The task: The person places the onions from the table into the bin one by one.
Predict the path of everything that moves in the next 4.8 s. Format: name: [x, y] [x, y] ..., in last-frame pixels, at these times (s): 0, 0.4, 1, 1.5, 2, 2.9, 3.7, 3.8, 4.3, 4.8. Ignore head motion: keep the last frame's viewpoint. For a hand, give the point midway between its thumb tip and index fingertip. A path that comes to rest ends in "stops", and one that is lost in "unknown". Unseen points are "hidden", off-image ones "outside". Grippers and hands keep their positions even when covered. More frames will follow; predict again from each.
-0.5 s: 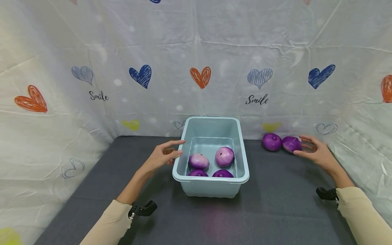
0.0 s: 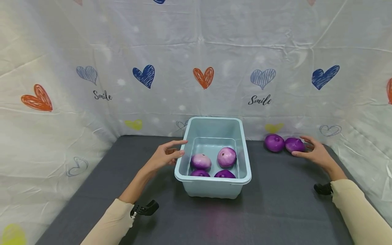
purple onion: [294, 146] [294, 146] [298, 144] [296, 142] [288, 136] [260, 126] [234, 125] [232, 125] [214, 163] [214, 163]
right hand: [282, 143] [278, 143] [283, 142] [283, 140] [276, 134] [249, 125] [226, 124] [224, 124] [233, 123] [253, 129]

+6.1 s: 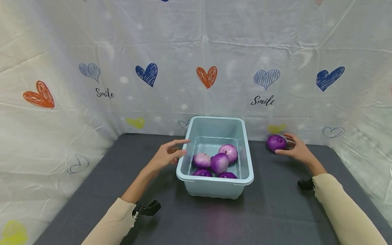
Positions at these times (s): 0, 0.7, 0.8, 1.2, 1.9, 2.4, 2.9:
purple onion: [276, 144] [277, 145] [278, 144] [281, 143] [274, 136] [261, 131] [244, 129]
right hand: [266, 141] [263, 142] [264, 142] [267, 140] [262, 134] [250, 130] [234, 128]

